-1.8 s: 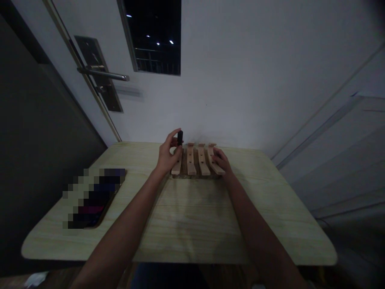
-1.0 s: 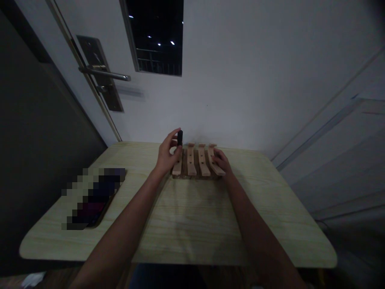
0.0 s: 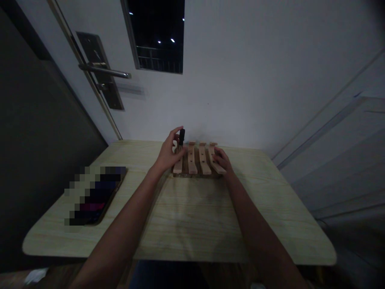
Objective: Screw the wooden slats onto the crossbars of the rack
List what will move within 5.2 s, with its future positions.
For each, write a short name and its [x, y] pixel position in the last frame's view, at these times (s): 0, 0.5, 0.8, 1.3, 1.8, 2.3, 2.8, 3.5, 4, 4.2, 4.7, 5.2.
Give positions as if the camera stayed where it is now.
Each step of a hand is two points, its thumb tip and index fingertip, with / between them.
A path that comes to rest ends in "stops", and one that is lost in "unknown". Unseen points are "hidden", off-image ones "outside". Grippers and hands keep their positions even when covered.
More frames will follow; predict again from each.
black-handled screwdriver: [182, 138] [180, 138] [178, 137] [179, 137] [179, 137] [177, 137] [180, 134] [177, 133] [175, 133] [179, 131] stops
left hand: [186, 149]/[183, 128] [182, 146]/[179, 128] [182, 146]/[177, 127] [182, 147]/[177, 127] [183, 144]/[178, 129] [181, 141]/[178, 129] [181, 139]/[182, 130] [175, 136]/[182, 131] [178, 134]/[181, 129] [180, 131]/[186, 127] [177, 133]/[184, 130] [181, 134]/[183, 131]

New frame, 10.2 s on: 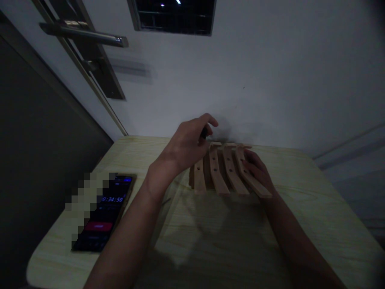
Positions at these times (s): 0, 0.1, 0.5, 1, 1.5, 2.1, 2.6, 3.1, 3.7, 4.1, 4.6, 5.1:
left hand: [203, 140]/[219, 129] [206, 138]/[217, 132] [209, 137]/[215, 130] [200, 136]/[210, 129] [204, 150]/[210, 131] [205, 146]/[210, 130] [203, 144]/[207, 130] [203, 143]/[207, 125] [205, 143]/[208, 129] [211, 138]/[214, 134] [207, 137]/[214, 130] [204, 136]/[214, 124]

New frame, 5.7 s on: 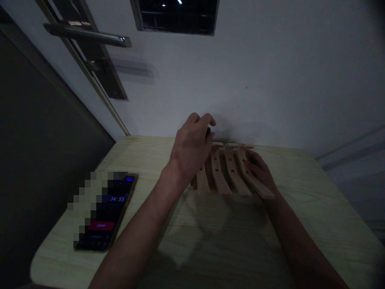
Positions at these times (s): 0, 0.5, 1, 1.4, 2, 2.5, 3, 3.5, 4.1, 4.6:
black-handled screwdriver: [208, 132] [210, 135] [208, 134] [206, 134] [205, 134] [210, 136] [208, 134] [213, 138] [208, 133] [209, 136]
left hand: [208, 134]/[215, 128] [213, 136]/[219, 132] [206, 137]/[219, 131] [203, 138]/[215, 130] [208, 138]/[216, 132] [213, 135]/[216, 135] [205, 133]/[215, 125] [214, 136]/[222, 133] [207, 133]/[217, 123] [211, 137]/[218, 133]

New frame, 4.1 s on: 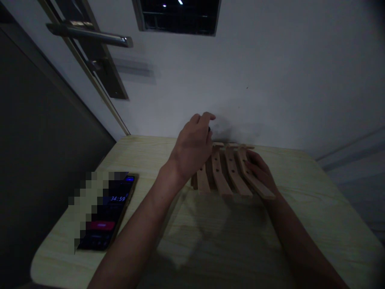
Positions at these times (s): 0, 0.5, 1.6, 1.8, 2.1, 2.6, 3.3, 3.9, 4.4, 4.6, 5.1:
black-handled screwdriver: [209, 133] [210, 136] [209, 135] [209, 133] [208, 135] [207, 135] [205, 136] [201, 133] [205, 134] stops
left hand: [208, 133]/[218, 123] [211, 137]/[219, 133] [212, 138]/[218, 133] [207, 138]/[219, 132] [204, 141]/[221, 131] [213, 137]/[218, 131] [210, 138]/[216, 132] [200, 136]/[215, 116] [206, 138]/[218, 130] [202, 138]/[218, 122] [214, 139]/[216, 135]

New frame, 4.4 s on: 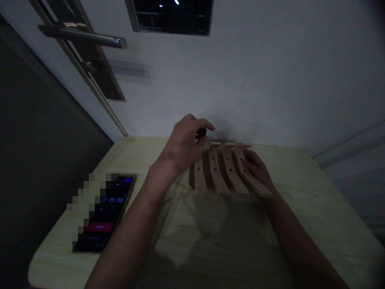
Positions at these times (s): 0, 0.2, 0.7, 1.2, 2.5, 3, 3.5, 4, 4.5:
left hand: [202, 138]/[214, 130] [199, 137]/[214, 121] [210, 138]/[212, 134] [200, 137]/[212, 129] [203, 138]/[214, 129] stops

